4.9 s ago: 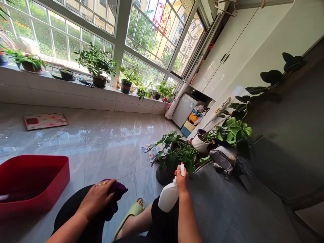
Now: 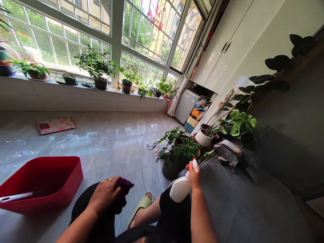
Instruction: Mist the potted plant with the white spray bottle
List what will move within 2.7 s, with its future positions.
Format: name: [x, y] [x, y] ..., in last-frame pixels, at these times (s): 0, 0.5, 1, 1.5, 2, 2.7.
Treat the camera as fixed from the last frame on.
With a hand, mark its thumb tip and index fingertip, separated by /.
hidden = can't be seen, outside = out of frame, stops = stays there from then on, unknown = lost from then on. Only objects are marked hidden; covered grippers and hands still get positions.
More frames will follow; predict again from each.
white spray bottle body: hidden hidden [177, 178] [183, 172] [171, 180] [156, 186]
red and white trigger spray head: hidden hidden [201, 166] [210, 165] [197, 160] [175, 158]
purple cloth: [122, 192] [120, 196] [120, 194] [122, 193] [125, 192] [120, 220]
left hand: [118, 186]/[120, 178] [117, 190]/[120, 185] [118, 187]/[121, 180] [119, 184]/[121, 178] [123, 179]/[127, 181] [153, 194]/[155, 184]

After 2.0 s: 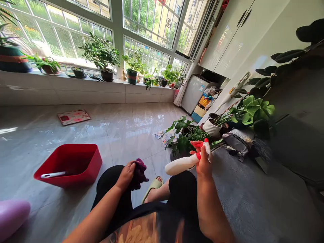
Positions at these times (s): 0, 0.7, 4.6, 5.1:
white spray bottle body: [180, 165] [166, 169] [165, 179] [166, 177]
red and white trigger spray head: [206, 148] [184, 145] [171, 150] [165, 142]
purple cloth: [139, 173] [136, 195] [156, 211] [155, 214]
left hand: [136, 162]/[139, 164] [163, 176]/[164, 168] [164, 184]/[163, 177] [166, 192]/[167, 181]
right hand: [204, 145]/[200, 141] [178, 151]/[179, 145] [178, 161]/[174, 152] [168, 178]/[165, 162]

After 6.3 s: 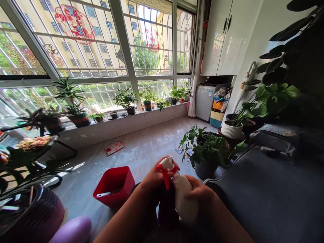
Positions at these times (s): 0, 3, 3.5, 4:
white spray bottle body: [186, 200] [149, 183] [133, 177] [115, 175]
red and white trigger spray head: [167, 165] hidden [138, 213] [120, 208]
purple cloth: [167, 208] hidden [109, 232] [98, 230]
right hand: [186, 199]/[177, 184] [153, 173]/[149, 164] [126, 189]/[130, 174] [109, 177]/[113, 168]

